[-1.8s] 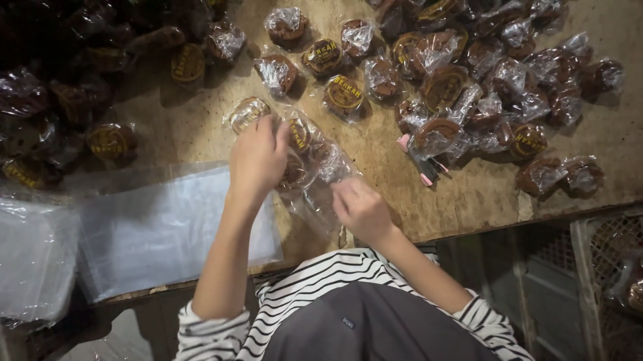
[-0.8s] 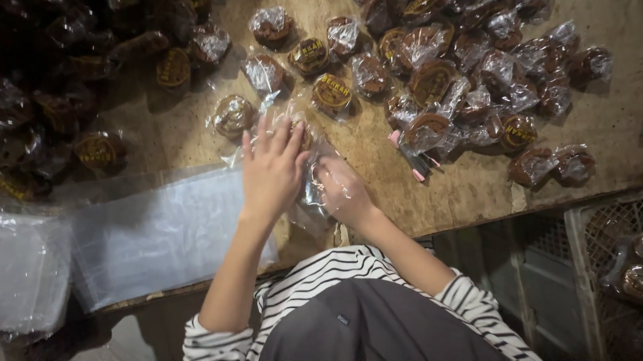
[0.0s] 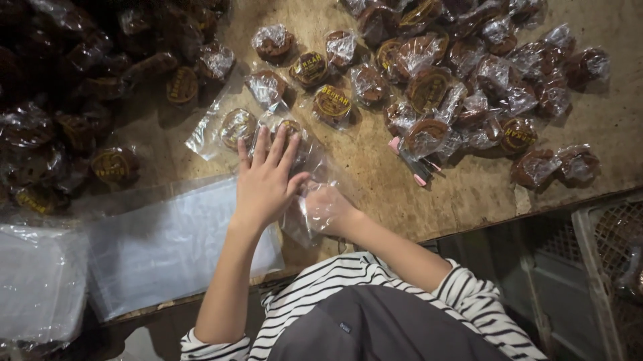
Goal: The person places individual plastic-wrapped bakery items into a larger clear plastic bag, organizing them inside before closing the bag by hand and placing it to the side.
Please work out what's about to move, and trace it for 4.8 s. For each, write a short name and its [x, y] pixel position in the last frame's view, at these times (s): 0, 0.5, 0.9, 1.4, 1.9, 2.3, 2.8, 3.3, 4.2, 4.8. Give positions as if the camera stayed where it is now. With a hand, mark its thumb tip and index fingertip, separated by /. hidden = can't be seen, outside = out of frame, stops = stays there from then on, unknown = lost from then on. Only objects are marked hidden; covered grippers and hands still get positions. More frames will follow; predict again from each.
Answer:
clear plastic bag: [303, 180] [308, 176] [291, 173] [294, 175] [290, 175] [300, 179] [296, 178] [309, 184] [298, 175] [301, 185]
wrapped cake with yellow label: [332, 103] [332, 103] [352, 86] [344, 105] [344, 206] [315, 177] [310, 174] [309, 171] [297, 174] [293, 175]
wrapped brown cake: [369, 85] [369, 85] [362, 130] [353, 183] [345, 232] hidden hidden hidden hidden hidden
left hand: [312, 177]/[297, 136] [326, 194]/[303, 140] [330, 228]/[335, 221] [310, 214]/[323, 210] [320, 219]/[326, 201] [354, 240]/[361, 220] [362, 240]/[382, 231] [311, 183]/[298, 136] [275, 192]/[247, 131] [261, 156]/[250, 130]
right hand: [296, 214]/[295, 210] [335, 156]/[324, 147] [340, 110]/[348, 87] [343, 120]/[343, 79] [346, 208]/[338, 188] [339, 188]/[334, 173] [317, 185]/[325, 151] [314, 188]/[321, 157] [309, 203]/[304, 184] [303, 190]/[297, 176]

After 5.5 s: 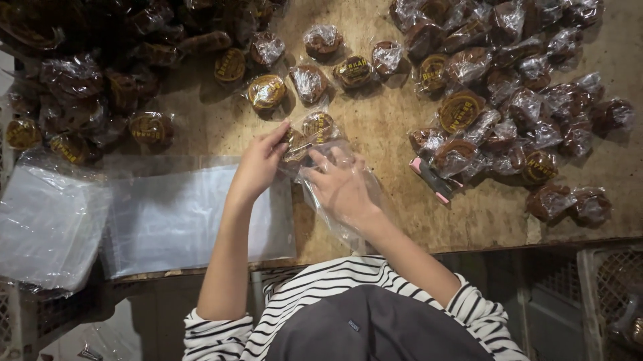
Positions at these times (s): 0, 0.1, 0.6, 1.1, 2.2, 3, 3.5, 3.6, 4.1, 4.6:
clear plastic bag: [330, 175] [331, 176] [333, 176] [335, 179] [335, 187] [335, 168] [333, 166] [333, 161] [331, 164] [337, 163]
pink and black stapler: [432, 180] [432, 180] [432, 180] [432, 180] [432, 180] [435, 175] [457, 172] [463, 171] [494, 167] [494, 167]
wrapped cake with yellow label: [327, 160] [328, 161] hidden hidden hidden hidden [322, 145] stops
wrapped cake with yellow label: [461, 111] [461, 111] [461, 111] [461, 111] [461, 111] [461, 111] [461, 111] [461, 111] [461, 111] [442, 110]
wrapped brown cake: [454, 157] [454, 157] [454, 157] [454, 157] [454, 157] [454, 157] [455, 149] [460, 149] [422, 181] [422, 181]
left hand: [288, 143]/[290, 121] [286, 145]/[290, 122] [335, 174]/[337, 135] [338, 183]/[344, 148] [325, 172]/[338, 148] [321, 154]/[336, 130] [366, 242]/[396, 235] [362, 236]/[387, 230] [372, 223]/[374, 224] [375, 221]/[385, 212]
right hand: [314, 182]/[307, 172] [313, 182]/[305, 167] [329, 181]/[329, 161] [339, 187]/[335, 166] [335, 184]/[337, 178] [432, 204]/[427, 188] [466, 173]/[470, 169] [466, 162]/[483, 159] [431, 187]/[422, 168] [441, 109]/[456, 81]

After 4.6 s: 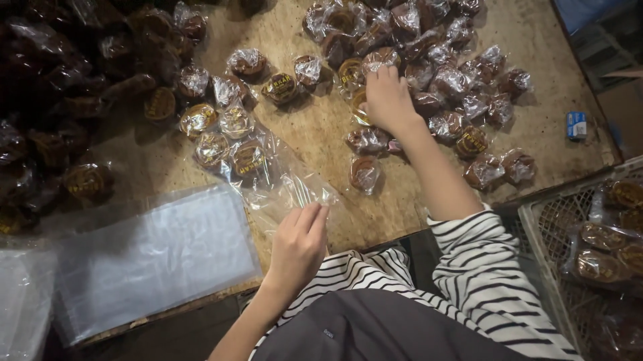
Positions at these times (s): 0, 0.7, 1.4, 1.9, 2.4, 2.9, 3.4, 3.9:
clear plastic bag: [269, 172] [266, 169] [263, 177] [265, 175] [275, 176] [275, 166] [285, 175] [290, 176]
wrapped cake with yellow label: [364, 105] [304, 100] [347, 205] [332, 212] [331, 208] [303, 175] [302, 167] [300, 160]
wrapped brown cake: [307, 70] [295, 72] [359, 231] hidden hidden hidden hidden hidden
left hand: [316, 218]/[324, 208] [313, 229]/[329, 208] [329, 231]/[336, 211] [337, 242]/[340, 223] [339, 237]/[348, 220] [332, 230]/[338, 220] [313, 200]/[312, 166] [321, 208]/[313, 165]
right hand: [364, 105]/[370, 78] [315, 92]/[288, 70] [348, 213]/[335, 203] [352, 208]/[344, 215] [345, 205]/[340, 195] [302, 183]/[314, 160] [321, 202]/[324, 202] [304, 201]/[319, 190]

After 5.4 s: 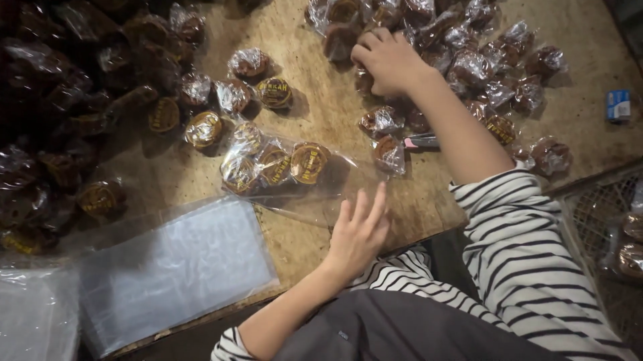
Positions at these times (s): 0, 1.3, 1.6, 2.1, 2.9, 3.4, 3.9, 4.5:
clear plastic bag: [301, 178] [310, 177] [314, 180] [317, 180] [305, 176] [303, 179] [311, 189] [310, 183]
wrapped cake with yellow label: [366, 78] [389, 175] [395, 187] [404, 207] [348, 199] [347, 201] [329, 217] [322, 214]
wrapped brown cake: [388, 154] [388, 158] [393, 185] [400, 231] [355, 223] [354, 227] [354, 230] [355, 210]
left hand: [378, 222]/[387, 208] [381, 213]/[383, 204] [378, 215]/[386, 195] [375, 217]/[386, 191] [375, 252]/[368, 256] [346, 240]/[333, 247] [376, 260]/[357, 266] [382, 255]/[333, 199]
right hand: [379, 83]/[358, 59] [382, 182]/[393, 164] [394, 198]/[391, 169] [403, 206]/[391, 188] [352, 209]/[361, 182] [359, 202]/[364, 184] [354, 216]/[349, 200] [345, 222]/[342, 197]

